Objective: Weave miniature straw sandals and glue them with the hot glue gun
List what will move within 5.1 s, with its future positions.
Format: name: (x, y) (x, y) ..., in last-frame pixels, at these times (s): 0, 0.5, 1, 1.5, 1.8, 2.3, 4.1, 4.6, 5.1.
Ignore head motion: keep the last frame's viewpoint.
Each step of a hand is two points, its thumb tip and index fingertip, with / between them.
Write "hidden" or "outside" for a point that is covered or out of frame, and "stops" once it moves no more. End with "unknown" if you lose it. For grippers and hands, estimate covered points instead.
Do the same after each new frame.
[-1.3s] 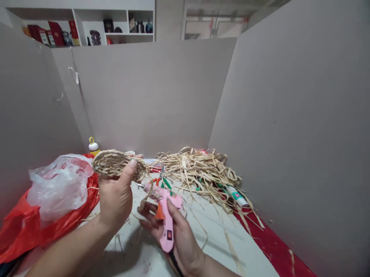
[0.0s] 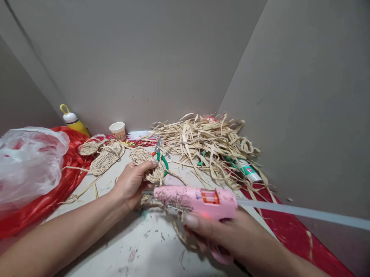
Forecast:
pink hot glue gun: (202, 205) (212, 194) (223, 182) (223, 182) (224, 183) (227, 186) hidden hidden (229, 193)
miniature woven straw sandal with braided tail: (147, 164) (146, 158) (148, 160) (151, 162) (152, 164) (151, 161) (149, 157) (146, 153) (140, 148)
left hand: (159, 164)/(154, 167) (153, 156)/(151, 165) (155, 158)/(154, 170) (159, 161)/(157, 172) (161, 163)/(158, 173) (160, 163)/(154, 175) (158, 162)/(152, 170) (154, 158)/(148, 165) (149, 149)/(143, 155)

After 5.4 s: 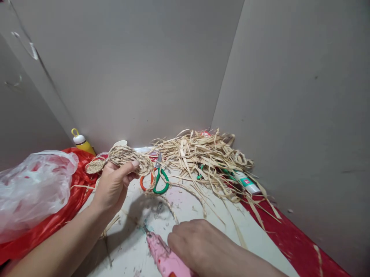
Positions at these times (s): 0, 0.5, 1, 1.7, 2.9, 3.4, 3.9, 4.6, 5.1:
pink hot glue gun: (168, 262) (175, 272) stops
miniature woven straw sandal with braided tail: (131, 159) (152, 181) (161, 193) (161, 191) (170, 179) (167, 223) (167, 221) (173, 213) (179, 216)
left hand: (139, 160)/(134, 159) (160, 187)/(156, 182) (172, 201)/(164, 201) (172, 199)/(162, 195) (155, 177)/(156, 164) (179, 214)/(173, 206) (173, 197)/(174, 197) (168, 197)/(168, 195) (172, 210)/(179, 214)
right hand: (181, 266)/(179, 258) (191, 208)/(195, 196) (192, 212)/(187, 208) (190, 217)/(180, 208) (192, 192)/(186, 174) (194, 224)/(169, 215) (193, 214)/(186, 205) (196, 209)/(187, 200) (196, 213)/(186, 204)

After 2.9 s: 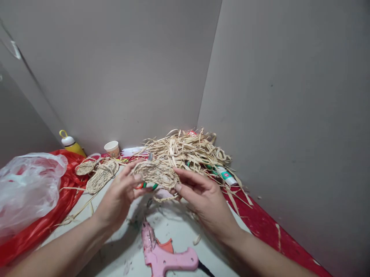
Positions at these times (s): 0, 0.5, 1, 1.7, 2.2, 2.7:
miniature woven straw sandal with braided tail: (156, 175) (153, 214) (154, 212) (159, 205) (164, 207) (158, 212)
left hand: (142, 173)/(144, 162) (164, 205)/(159, 199) (159, 190)/(161, 191) (154, 191)/(154, 189) (158, 202)/(164, 205) (153, 182)/(154, 173)
right hand: (175, 185)/(171, 169) (177, 213)/(155, 207) (177, 205)/(170, 197) (179, 200)/(171, 192) (179, 203)/(170, 196) (180, 203)/(171, 197)

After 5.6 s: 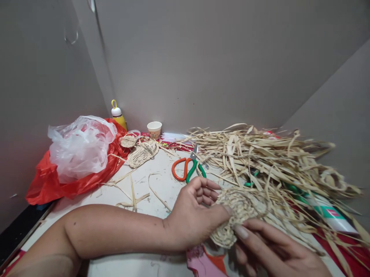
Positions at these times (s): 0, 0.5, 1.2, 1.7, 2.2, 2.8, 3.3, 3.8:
miniature woven straw sandal with braided tail: (233, 215) (268, 207) (254, 226) (255, 238) (264, 252) (270, 258) (268, 259) (253, 244)
left hand: (232, 212)/(219, 191) (224, 189)/(219, 196) (219, 181)/(232, 193) (241, 190)/(231, 194) (254, 208)/(245, 211) (257, 217)/(250, 220) (257, 221)/(262, 231) (269, 232)/(240, 211)

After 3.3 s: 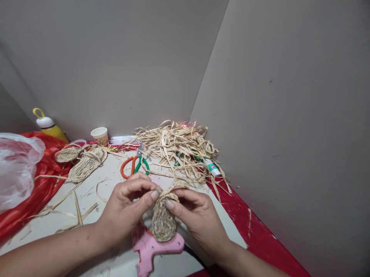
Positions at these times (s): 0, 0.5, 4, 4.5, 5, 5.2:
pink hot glue gun: (150, 245) (150, 245) hidden (171, 249) (155, 254) (155, 254)
miniature woven straw sandal with braided tail: (165, 215) (161, 209) (136, 196) (125, 184) (123, 189) (127, 197)
left hand: (159, 193)/(162, 198) (165, 197)/(156, 190) (148, 178)/(142, 176) (134, 165)/(128, 164) (135, 173)/(128, 171) (142, 182)/(137, 181)
right hand: (164, 204)/(164, 203) (163, 204)/(159, 195) unknown

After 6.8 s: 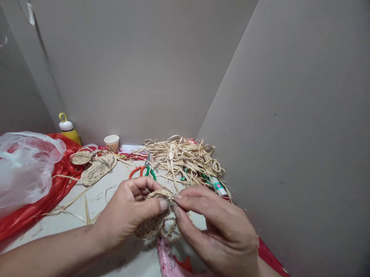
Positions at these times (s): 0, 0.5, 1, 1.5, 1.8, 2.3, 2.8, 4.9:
miniature woven straw sandal with braided tail: (155, 216) (157, 220) (154, 215) (154, 217) (155, 219) (146, 205) (167, 197) (160, 173)
left hand: (171, 202)/(162, 198) (172, 205)/(163, 201) (170, 205)/(162, 199) (172, 201)/(163, 196) (173, 206)/(164, 202) (160, 181)/(153, 180) (164, 192)/(166, 176) (152, 169)/(145, 173)
right hand: (181, 208)/(175, 209) (178, 207)/(175, 219) (182, 218)/(171, 211) (190, 205)/(180, 200) (187, 212)/(174, 210) (201, 194)/(201, 167) (165, 200)/(167, 198) (241, 167)/(232, 182)

